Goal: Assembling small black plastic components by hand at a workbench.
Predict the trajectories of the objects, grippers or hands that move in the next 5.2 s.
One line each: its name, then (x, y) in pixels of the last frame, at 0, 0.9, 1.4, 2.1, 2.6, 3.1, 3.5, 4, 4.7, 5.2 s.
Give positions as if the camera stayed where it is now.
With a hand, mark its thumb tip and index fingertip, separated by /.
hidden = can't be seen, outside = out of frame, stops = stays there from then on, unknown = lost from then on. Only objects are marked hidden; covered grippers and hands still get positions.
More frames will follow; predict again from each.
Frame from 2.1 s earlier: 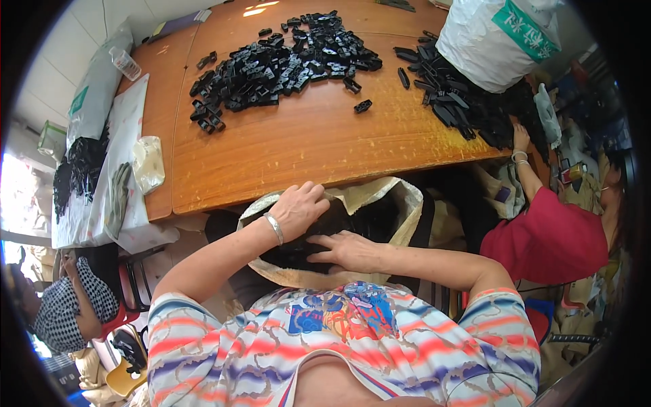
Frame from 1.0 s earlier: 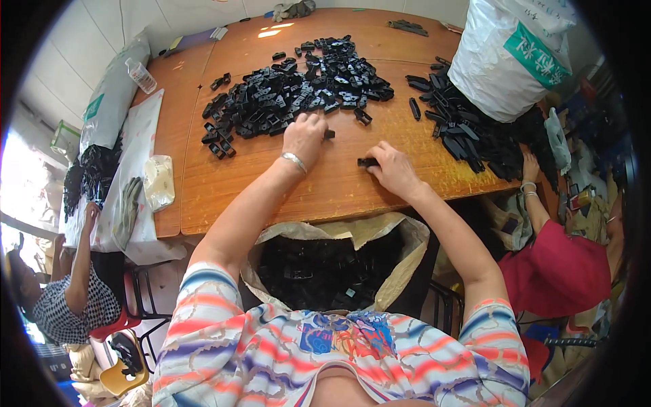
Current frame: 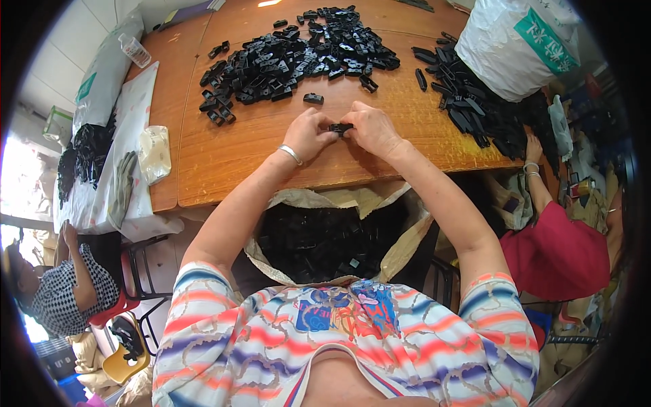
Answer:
black plastic housing: (313, 99) (323, 99) (334, 110) (340, 118) (335, 117) (344, 124) hidden hidden hidden hidden
black plastic insert: (368, 83) (368, 83) (348, 111) (354, 106) (342, 115) (347, 123) hidden hidden hidden hidden
left hand: (332, 133)/(328, 125) (323, 104)/(324, 96) (328, 111)/(329, 99) (325, 111)/(327, 101) (334, 125)/(331, 115) (337, 129)/(337, 119) (278, 93)/(285, 82) (303, 93)/(297, 89) (314, 125)/(310, 120) (312, 139)/(309, 126)
right hand: (348, 131)/(344, 123) (368, 121)/(368, 118) (347, 119)/(352, 108) (355, 114)/(357, 103) (344, 120)/(343, 112) (355, 127)/(347, 117) (333, 255)/(323, 244) (352, 86)/(344, 84) (348, 113)/(351, 108) (350, 120)/(345, 112)

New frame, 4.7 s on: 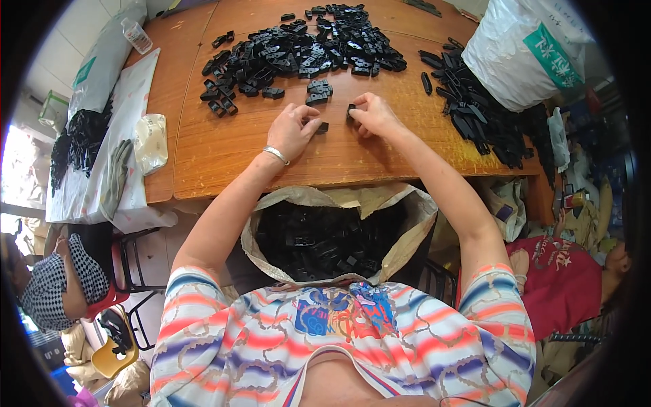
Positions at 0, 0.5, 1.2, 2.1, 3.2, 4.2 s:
black plastic insert: (351, 114) (351, 115) (323, 130) hidden hidden hidden
black plastic housing: (316, 100) (316, 100) (316, 100) (319, 118) (330, 138) (330, 137)
black plastic insert: hidden hidden hidden hidden (361, 121) (339, 134)
left hand: (319, 121)/(315, 116) (316, 135)/(314, 122) (316, 128)/(310, 125) (315, 117)/(307, 117) (318, 142)/(320, 126) (323, 140)/(318, 132)
right hand: (354, 112)/(356, 107) (355, 119)/(351, 111) (326, 133)/(330, 131) (365, 123)/(363, 121) (362, 127)/(363, 115) (336, 140)/(337, 129)

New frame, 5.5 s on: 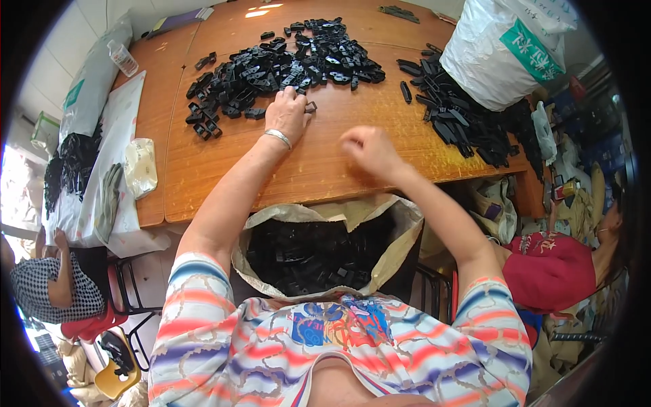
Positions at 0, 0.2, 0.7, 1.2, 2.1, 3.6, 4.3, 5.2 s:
black plastic housing: (309, 107) (309, 107) (312, 122) (306, 130) (308, 135) hidden hidden hidden
black plastic insert: (354, 83) (354, 83) (350, 96) (343, 113) (311, 133) hidden hidden hidden
black plastic housing: (298, 99) (298, 99) (298, 99) (298, 99) (298, 99) (324, 132) (328, 133) hidden
black plastic insert: hidden hidden hidden hidden hidden (348, 108) (336, 130) hidden
left hand: (306, 113)/(303, 102) (306, 114)/(303, 103) (318, 129)/(313, 117) (306, 138)/(303, 124) (305, 126)/(299, 125) (314, 134)/(324, 120) (326, 136)/(322, 126) (288, 90)/(286, 90)
right hand: (344, 143)/(342, 141) (358, 95)/(360, 92) (355, 100)/(353, 95) (345, 116)/(348, 106) (314, 137)/(310, 127) (345, 119)/(358, 113) (336, 134)/(336, 125) (321, 230)/(319, 221)

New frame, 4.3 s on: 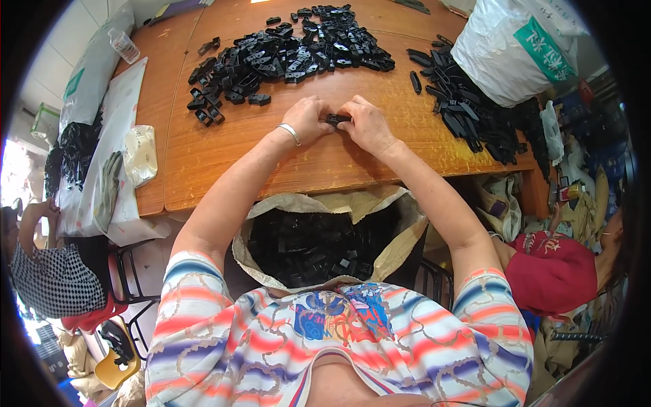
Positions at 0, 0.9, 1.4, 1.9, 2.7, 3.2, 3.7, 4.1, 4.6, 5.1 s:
black plastic housing: hidden hidden (325, 113) (315, 112) (319, 116) (325, 132) hidden hidden hidden hidden
black plastic insert: hidden hidden hidden (321, 108) (328, 111) (329, 129) hidden hidden hidden hidden
black plastic housing: (259, 99) (259, 99) (259, 99) (259, 99) (259, 99) (259, 99) (281, 103) (304, 114) (305, 119) (303, 120)
left hand: (331, 124)/(327, 114) (293, 76)/(291, 76) (320, 120)/(315, 110) (313, 95)/(322, 93) (316, 123)/(311, 112) (318, 121)/(311, 118) (283, 110)/(277, 101) (305, 124)/(301, 111) (300, 127)/(295, 116) (299, 127)/(295, 116)
right hand: (342, 123)/(342, 113) (325, 221)/(323, 211) (345, 62)/(345, 63) (321, 116)/(323, 104) (328, 117)/(328, 108) (331, 136)/(333, 124) (322, 138)/(322, 135) (316, 68)/(319, 57) (330, 129)/(332, 121) (322, 122)/(323, 111)

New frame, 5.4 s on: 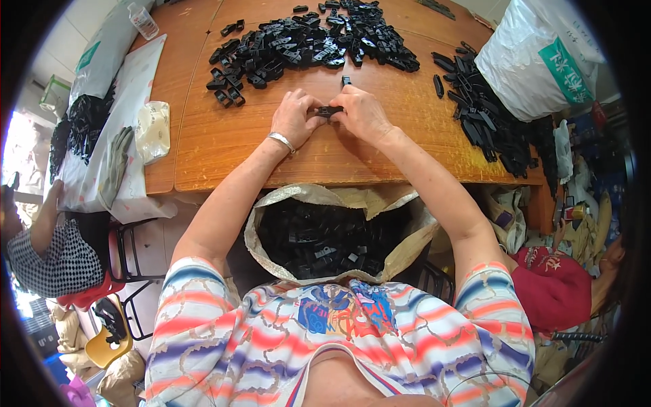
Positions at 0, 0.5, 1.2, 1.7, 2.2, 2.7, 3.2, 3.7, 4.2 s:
black plastic insert: (346, 81) (346, 81) (346, 81) (345, 85) (367, 116) (363, 116) (363, 117) (363, 117) (344, 107)
black plastic housing: hidden hidden hidden (319, 65) (315, 86) (319, 93) (334, 96) (334, 103) (334, 110)
left hand: (321, 119)/(317, 108) (324, 114)/(318, 111) (321, 73)/(324, 58) (316, 69)/(316, 63) (310, 81)/(318, 72) (320, 102)/(314, 92) (335, 93)/(329, 86) (334, 113)/(343, 106) (328, 111)/(332, 97)
right hand: (335, 114)/(333, 103) (337, 115)/(335, 104) (347, 222)/(344, 208) (340, 89)/(344, 78) (367, 118)/(367, 109) (361, 121)/(368, 115) (360, 123)/(368, 115) (360, 122)/(367, 115) (341, 114)/(348, 107)

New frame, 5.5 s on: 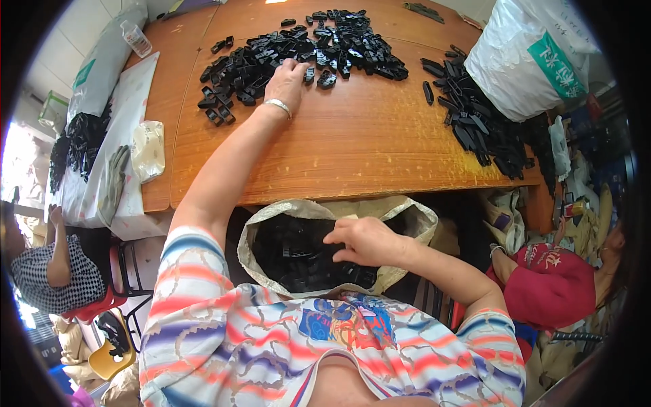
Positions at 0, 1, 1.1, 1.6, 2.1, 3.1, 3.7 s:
black plastic housing: hidden (311, 87) (306, 88) (317, 100) (314, 101) (311, 123) (306, 125)
black plastic insert: hidden (345, 93) (342, 99) (326, 99) (330, 105) (337, 117) (315, 122)
left hand: (298, 81)/(307, 67) (305, 87)/(308, 79) (299, 87)/(304, 79) (312, 99)/(321, 92) (330, 101)/(324, 96) (308, 132)/(305, 118) (310, 131)/(306, 122)
right hand: (335, 257)/(328, 241) (346, 95)/(347, 87) (346, 101)/(343, 96) (328, 104)/(321, 91) (329, 112)/(325, 99) (341, 121)/(340, 112) (317, 127)/(314, 118)

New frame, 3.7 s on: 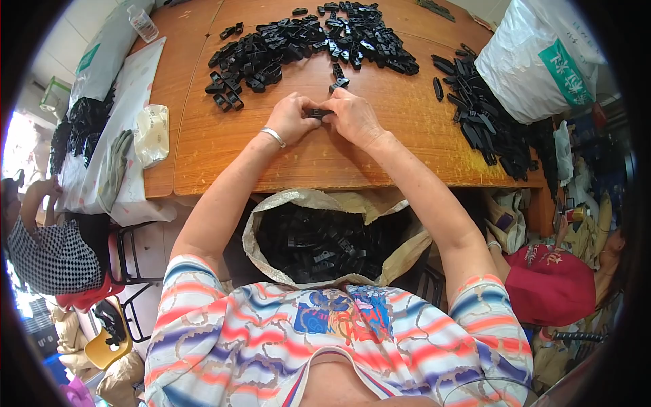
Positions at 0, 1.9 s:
black plastic housing: (339, 84) (320, 99)
black plastic insert: (337, 71) (329, 94)
left hand: (317, 121)/(314, 111) (317, 106)/(314, 97)
right hand: (325, 117)/(323, 108) (332, 98)/(330, 89)

